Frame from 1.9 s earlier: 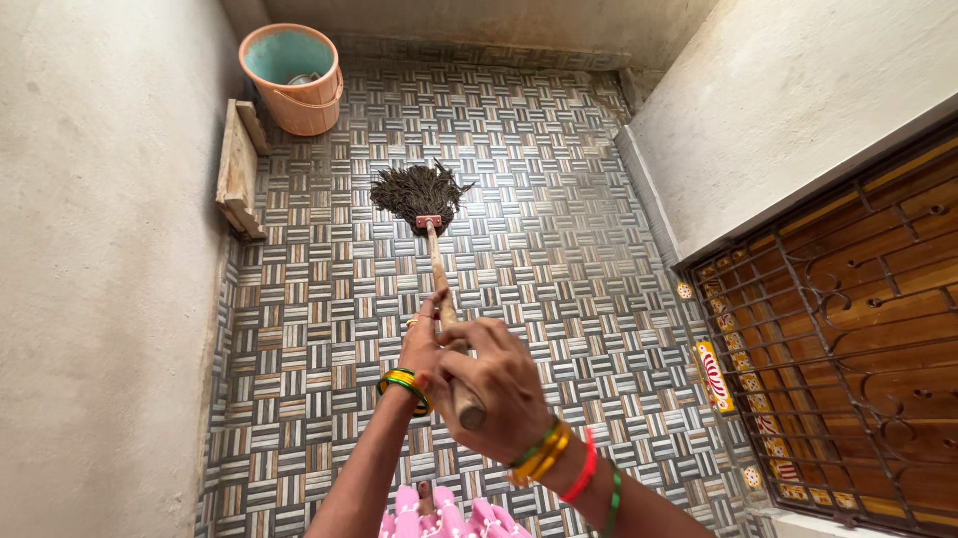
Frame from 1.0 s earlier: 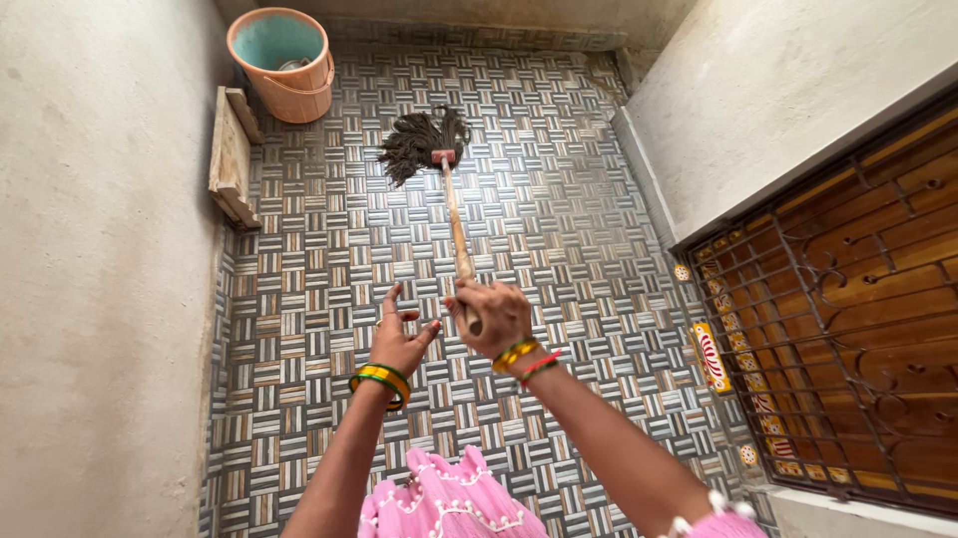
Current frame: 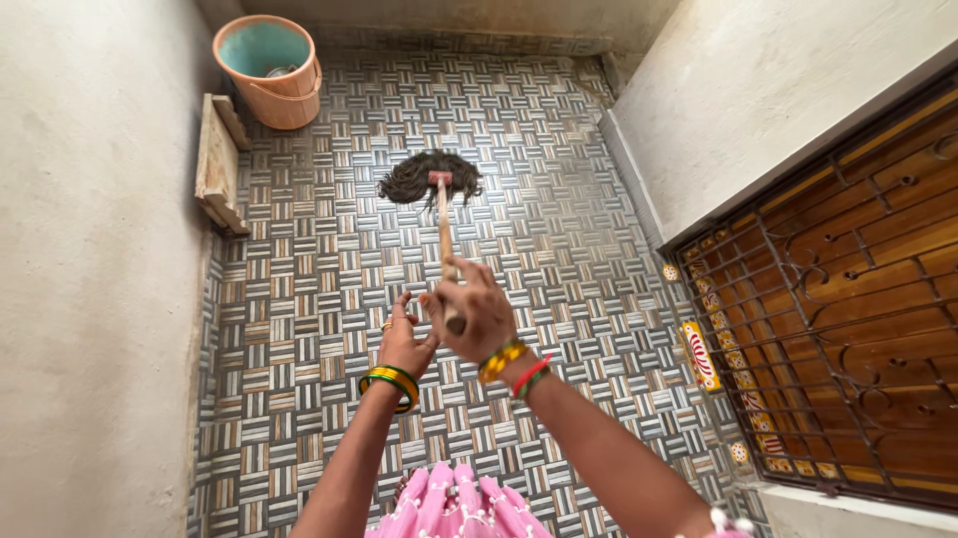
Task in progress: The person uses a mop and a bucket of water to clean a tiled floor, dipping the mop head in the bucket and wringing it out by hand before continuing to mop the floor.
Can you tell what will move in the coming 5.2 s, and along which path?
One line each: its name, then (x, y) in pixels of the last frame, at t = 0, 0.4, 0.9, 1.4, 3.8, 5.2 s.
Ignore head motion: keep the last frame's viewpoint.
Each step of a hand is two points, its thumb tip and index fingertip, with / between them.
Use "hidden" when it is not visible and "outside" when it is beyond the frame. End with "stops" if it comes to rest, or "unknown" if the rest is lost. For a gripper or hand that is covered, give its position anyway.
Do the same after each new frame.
string mop with wooden handle: (443, 217) (450, 241) (493, 407) outside hidden hidden
left hand: (442, 324)/(406, 291) (449, 340)/(409, 305) (490, 385)/(465, 358) outside/(403, 529) unknown
right hand: (424, 300)/(439, 300) (431, 334)/(455, 322) (514, 454)/(514, 443) outside/(620, 512) unknown

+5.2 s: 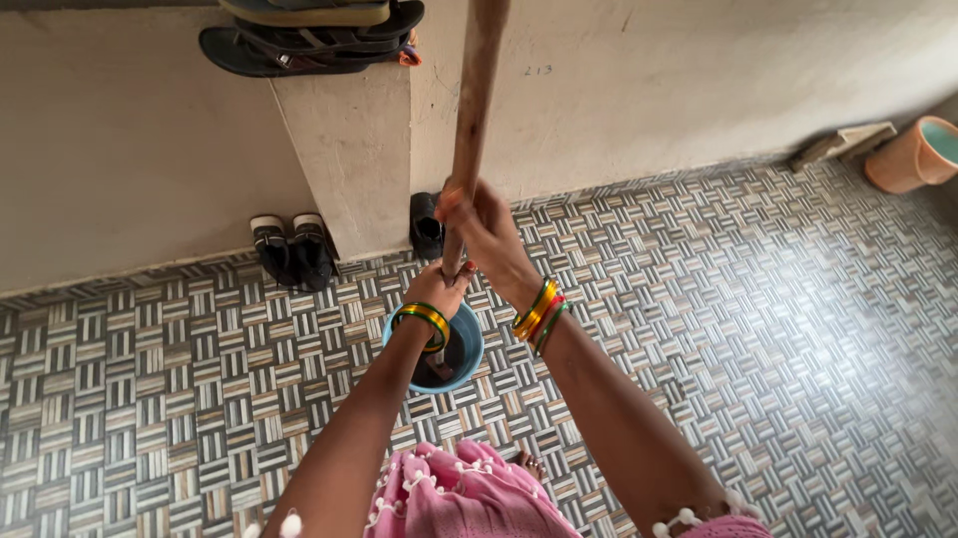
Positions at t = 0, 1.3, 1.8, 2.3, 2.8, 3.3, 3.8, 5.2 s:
string mop with wooden handle: (455, 239) (442, 246) (452, 240) (456, 245) (437, 260) (388, 235) (334, 412) (413, 419)
left hand: (474, 270)/(461, 272) (456, 265)/(442, 261) (459, 276)/(440, 250) (456, 288)/(443, 257) (451, 292)/(436, 293) (459, 333)/(442, 323) (375, 411)/(366, 396) (402, 455)/(410, 471)
right hand: (450, 205)/(443, 204) (439, 205)/(436, 185) (430, 233)/(431, 226) (434, 235)/(440, 234) (432, 237)/(430, 211) (378, 269)/(388, 255) (387, 363)/(381, 357) (439, 411)/(441, 413)

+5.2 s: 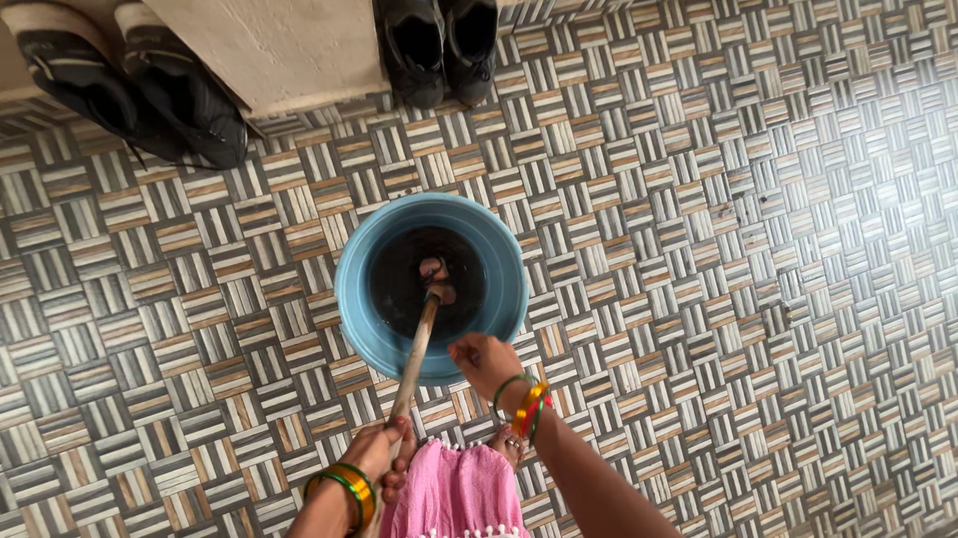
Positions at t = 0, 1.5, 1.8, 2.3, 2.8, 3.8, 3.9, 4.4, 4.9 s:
string mop with wooden handle: (415, 363) (414, 344) (410, 337) (412, 339) (409, 336) (416, 339) (427, 346) (450, 365) (438, 376)
left hand: (401, 419)/(415, 441) (392, 428)/(412, 449) (398, 412)/(419, 430) (397, 407)/(409, 405) (396, 420)/(413, 431) (392, 391)/(416, 415) (392, 389)/(418, 413) (389, 377)/(428, 397) (372, 339)/(438, 347)
right hand: (454, 351)/(455, 350) (429, 230)/(424, 226) (458, 266)/(459, 258) (450, 268)/(455, 262) (456, 268)/(460, 265) (475, 260)/(426, 274) (477, 257)/(419, 267) (454, 295)/(427, 292) (448, 317)/(422, 315)

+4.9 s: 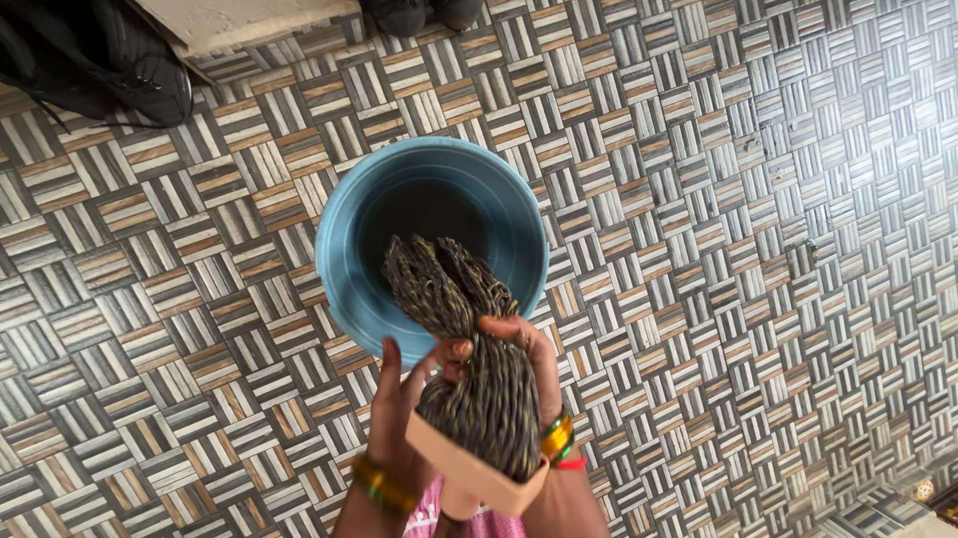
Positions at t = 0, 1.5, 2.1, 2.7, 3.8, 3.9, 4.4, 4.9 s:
string mop with wooden handle: (476, 396) (422, 326) (445, 340) (451, 321) (427, 334) (429, 341) (470, 330) (458, 327)
left hand: (381, 342)/(457, 347) (443, 218)/(432, 158) (450, 171)/(404, 170) (309, 190)/(397, 148) (465, 218)/(445, 204) (483, 210)/(448, 200) (401, 213)/(390, 155) (454, 194)/(451, 158)
right hand: (487, 319)/(451, 315) (394, 291)/(410, 269) (469, 280)/(418, 278) (508, 293)/(428, 271) (405, 298)/(444, 252) (420, 296)/(456, 251) (522, 289)/(440, 277) (549, 308)/(400, 303)

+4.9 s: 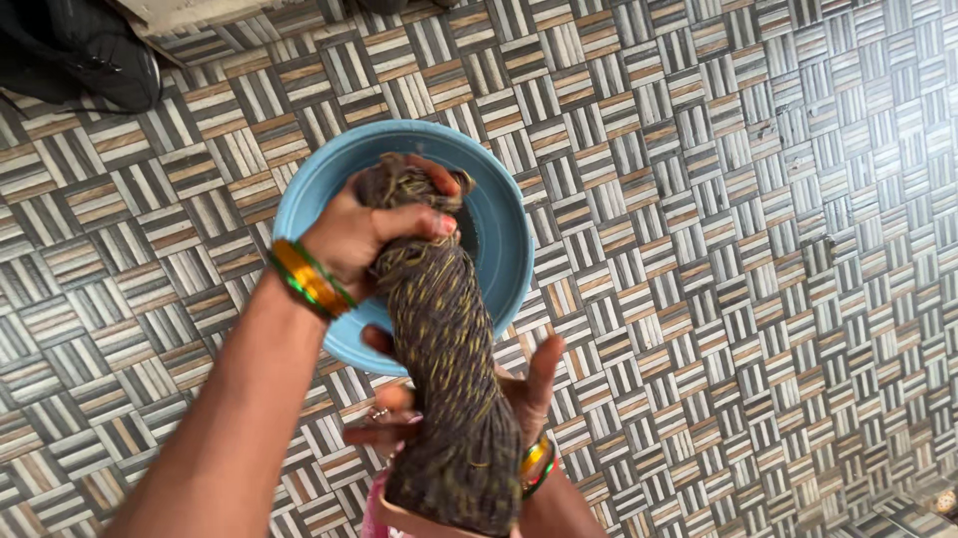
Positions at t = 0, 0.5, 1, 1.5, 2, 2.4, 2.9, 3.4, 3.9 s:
string mop with wooden handle: (449, 359) (434, 366) (405, 392) (371, 262) (401, 372) (418, 393) (410, 357) (380, 194) (339, 74)
left hand: (444, 219)/(442, 178) (495, 142)/(442, 181) (451, 187)/(440, 182) (456, 183)/(449, 179) (507, 177)/(479, 172) (363, 260)/(342, 239) (220, 515)/(243, 515) outside outside
right hand: (547, 338)/(391, 329) (416, 328)/(403, 321) (375, 297)/(381, 271) (337, 315)/(350, 296) (382, 314)/(395, 282) (514, 261)/(453, 253) (721, 143)/(542, 120) outside outside

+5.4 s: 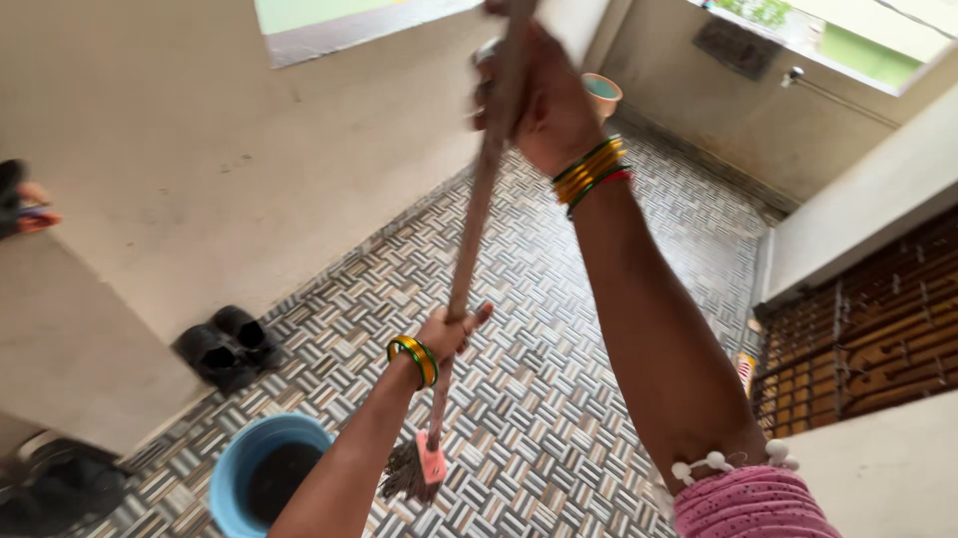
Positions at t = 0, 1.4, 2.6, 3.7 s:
string mop with wooden handle: (460, 291) (642, 249) (724, 177) (742, 132)
left hand: (484, 307)/(463, 331) (598, 299)/(580, 292) (682, 225)/(673, 225) (743, 177)/(737, 177)
right hand: (537, 18)/(482, 21) (702, 212)/(698, 237) (943, 68)/(879, 96) (805, 90)/(794, 106)

